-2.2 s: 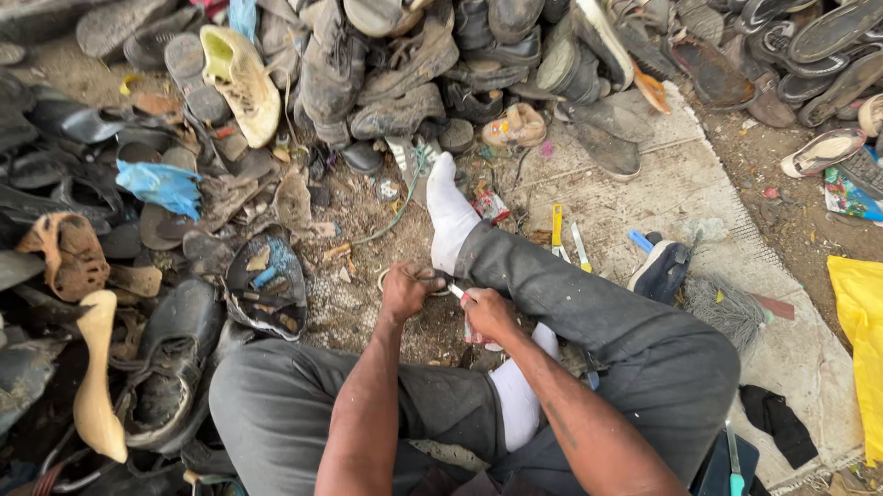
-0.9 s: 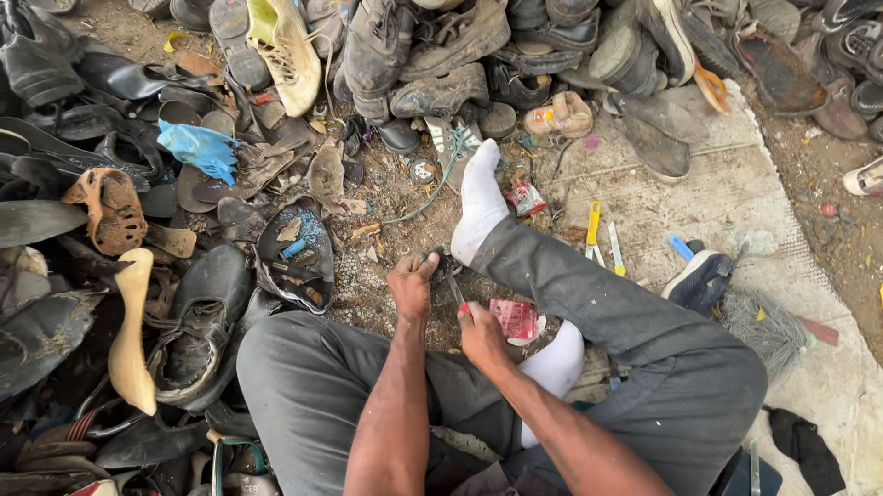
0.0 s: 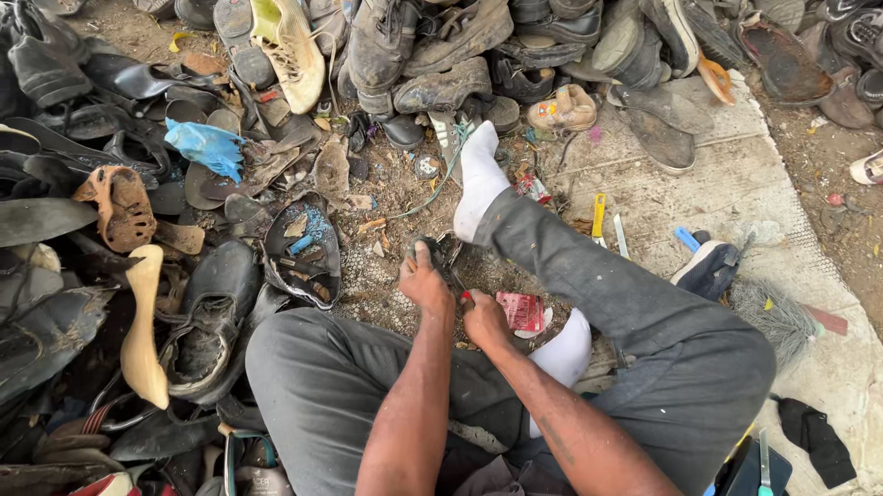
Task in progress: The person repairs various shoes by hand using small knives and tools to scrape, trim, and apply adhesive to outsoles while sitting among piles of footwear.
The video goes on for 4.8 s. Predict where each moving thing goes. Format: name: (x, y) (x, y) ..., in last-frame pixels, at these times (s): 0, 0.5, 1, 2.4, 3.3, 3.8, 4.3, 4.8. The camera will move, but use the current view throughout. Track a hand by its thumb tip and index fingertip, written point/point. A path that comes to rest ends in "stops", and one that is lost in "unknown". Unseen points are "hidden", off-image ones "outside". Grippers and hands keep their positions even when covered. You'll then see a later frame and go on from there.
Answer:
red-handled knife: (459, 289) (473, 296) (459, 302) (461, 300) (437, 281) (441, 290) (469, 287) (475, 289)
small dark shoe with tan sole: (439, 258) (438, 260) (426, 266) (437, 262) (418, 277) (421, 288) (442, 277) (448, 276)
small dark shoe upper: hidden hidden hidden hidden (395, 261) (394, 279) (258, 223) (269, 212)
left hand: (418, 247)/(423, 249) (456, 276)/(421, 239) (431, 265)/(404, 250) (427, 258)/(416, 250) (416, 278)/(378, 270) (410, 300)/(376, 290) (436, 275)/(411, 262) (461, 292)/(436, 272)
right hand: (463, 299)/(467, 300) (472, 298)/(475, 300) (464, 314)/(467, 317) (460, 307)/(463, 319) (447, 282)/(437, 270) (457, 305)/(444, 288) (487, 308)/(481, 284) (486, 308)/(484, 290)

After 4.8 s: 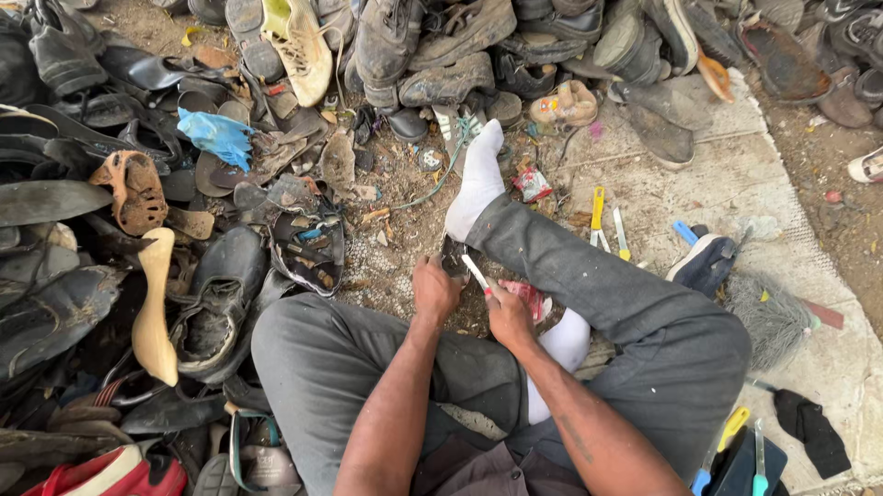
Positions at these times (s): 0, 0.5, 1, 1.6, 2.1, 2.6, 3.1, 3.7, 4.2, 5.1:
red-handled knife: (477, 276) (469, 264) (470, 275) (488, 280) (457, 270) (509, 283) (674, 144) (718, 148) (708, 197) (487, 260)
small dark shoe with tan sole: (451, 262) (449, 255) (447, 242) (450, 237) (450, 237) (459, 278) (604, 193) hidden hidden hidden
dusty brown sandal: (660, 136) (660, 136) (660, 136) (660, 136) (660, 136) (660, 136) (660, 136) (679, 134) (632, 155) (424, 258)
left hand: (464, 278)/(440, 258) (464, 271)/(442, 256) (448, 241)/(429, 239) (434, 231)/(428, 240) (377, 222)/(374, 221) (458, 254)/(451, 261) (470, 241)/(448, 216) (480, 290)/(454, 242) (481, 282)/(454, 247) (410, 287)/(400, 254)
right hand: (487, 294)/(486, 277) (483, 283)/(477, 266) (473, 287)/(465, 262) (486, 287)/(489, 271) (455, 278)/(467, 266) (484, 287)/(485, 271) (626, 189)/(627, 189) (692, 145)/(698, 160) (668, 194)/(676, 204) (492, 290)/(495, 259)

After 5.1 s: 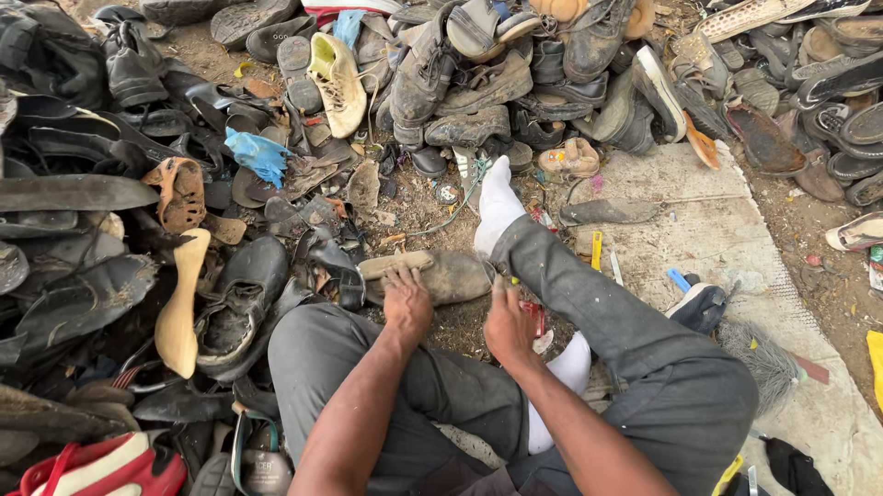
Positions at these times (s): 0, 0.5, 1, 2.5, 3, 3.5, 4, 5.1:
red-handled knife: (494, 280) (513, 295) (506, 317) (494, 318) (494, 317) (494, 318) (500, 311) (500, 302)
dusty brown sandal: (430, 277) (442, 275) stops
left hand: (417, 300)/(411, 267) (457, 299)/(453, 284) (453, 304)/(446, 297) (458, 301)/(452, 306) (459, 303)/(452, 310) (458, 302)/(452, 306) (419, 214)/(417, 237) (451, 286)/(445, 296)
right hand: (496, 308)/(502, 279) (519, 324)/(518, 319) (511, 337)/(508, 318) (503, 333)/(500, 320) (504, 333)/(502, 319) (502, 334)/(500, 319) (506, 325)/(508, 318) (509, 326)/(511, 330)

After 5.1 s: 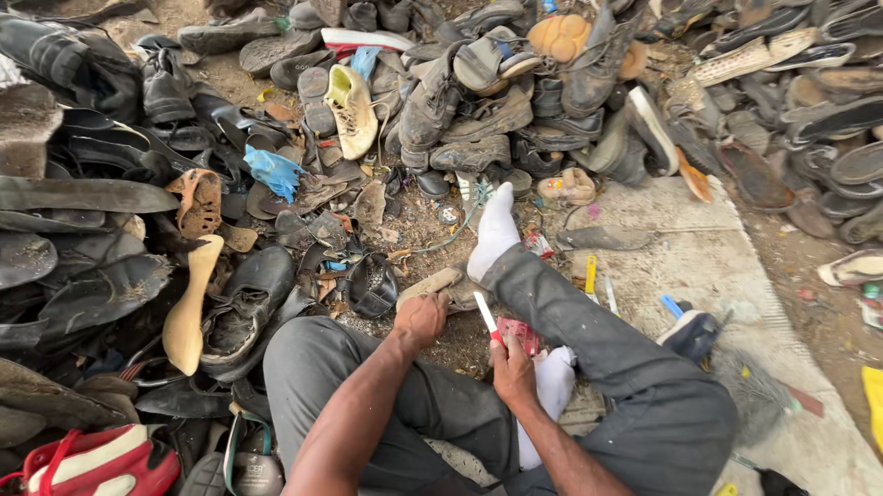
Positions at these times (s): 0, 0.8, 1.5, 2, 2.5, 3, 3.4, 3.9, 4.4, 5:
red-handled knife: (488, 320) (486, 320) (478, 320) (474, 314) (472, 313) (564, 283) (554, 335) (513, 315) (466, 292) (440, 273)
dusty grey work boot: hidden hidden hidden (343, 85) (348, 96) (435, 268) (464, 334) (479, 290) (390, 234) (435, 234)
left hand: (441, 303)/(436, 312) (277, 100)/(319, 102) (313, 85)/(312, 99) (369, 122)/(303, 93) (369, 154)/(319, 109) (367, 256)/(392, 256) (420, 293)/(442, 299) (425, 276)/(447, 276) (343, 245)/(372, 246) (366, 248)/(402, 246)
right hand: (496, 344)/(498, 348) (493, 340)/(498, 346) (484, 337)/(489, 341) (480, 330)/(484, 333) (481, 330)/(483, 334) (548, 282)/(544, 274) (544, 328)/(546, 326) (580, 268)/(551, 273) (462, 301)/(468, 285) (434, 279)/(430, 262)

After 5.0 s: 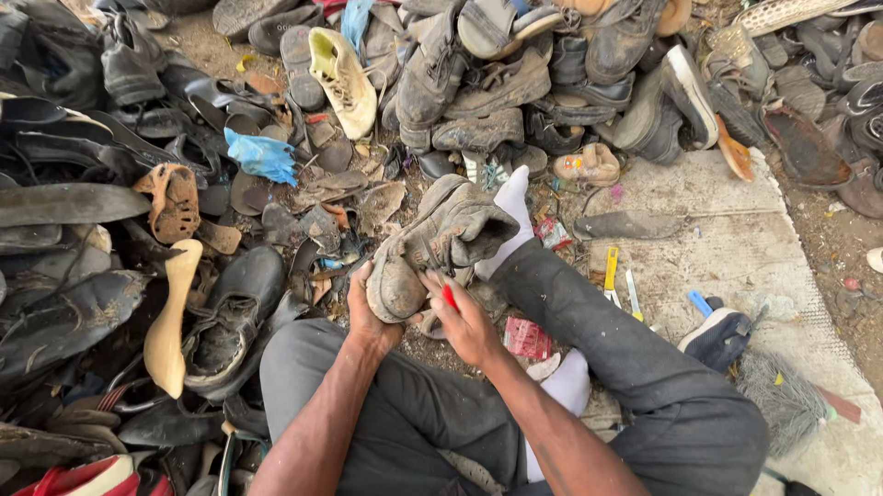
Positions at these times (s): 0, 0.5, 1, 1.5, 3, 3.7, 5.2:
red-handled knife: (444, 291) (503, 365) (499, 357) (512, 343) (493, 314) (496, 324) (476, 313)
dusty brown sandal: (432, 321) (432, 321) (432, 321) (473, 306) (461, 295) (462, 298) (475, 295)
dusty grey work boot: (439, 245) (381, 219) hidden hidden hidden hidden hidden
left hand: (363, 264)/(403, 258) (336, 232)/(366, 223) (428, 174)/(410, 181) (479, 334)/(465, 285) (474, 314)/(473, 311) (479, 321)/(476, 318) (470, 305)/(467, 303)
right hand: (438, 300)/(434, 277) (503, 369)/(511, 368) (501, 364)/(511, 363) (513, 353)/(512, 358) (495, 330)/(501, 331) (501, 344)/(504, 341) (479, 328)/(480, 335)

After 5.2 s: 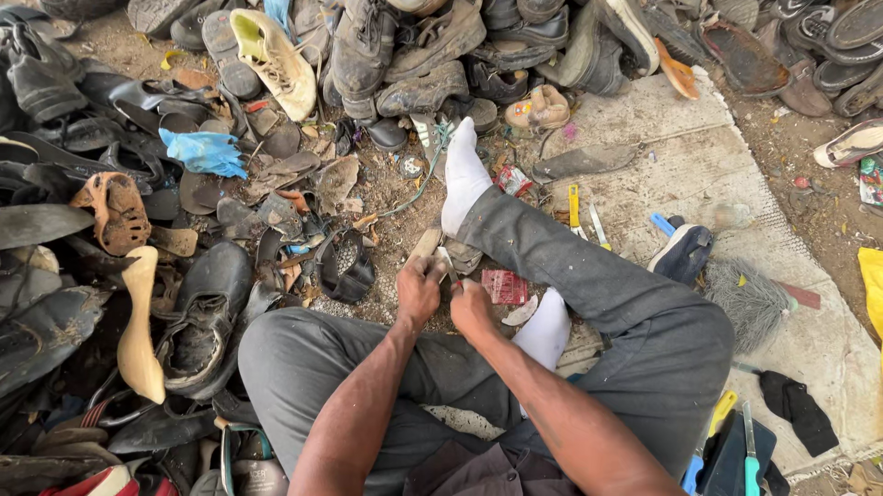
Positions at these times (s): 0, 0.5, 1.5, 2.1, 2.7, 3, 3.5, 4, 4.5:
red-handled knife: (451, 273) (450, 289) (485, 314) (328, 64) (265, 92) (280, 78) (405, 242) (491, 313) (476, 324)
dusty brown sandal: (443, 255) (446, 256) (443, 276) (442, 276) (448, 266) (438, 262) (435, 285) (462, 274) (468, 275)
left hand: (442, 266)/(439, 265) (446, 266)/(442, 263) (428, 311)/(433, 298) (442, 309)/(438, 306) (453, 292)/(448, 293) (454, 296)/(452, 286) (471, 312)/(476, 295) (479, 291)/(469, 297) (480, 282)/(476, 286)
right hand: (456, 287)/(460, 294) (455, 301)/(454, 303) (495, 324)/(492, 331) (338, 91)/(353, 87) (299, 109)/(303, 105) (295, 86)/(294, 80) (424, 273)/(425, 275) (495, 323)/(495, 321) (475, 336)/(478, 333)

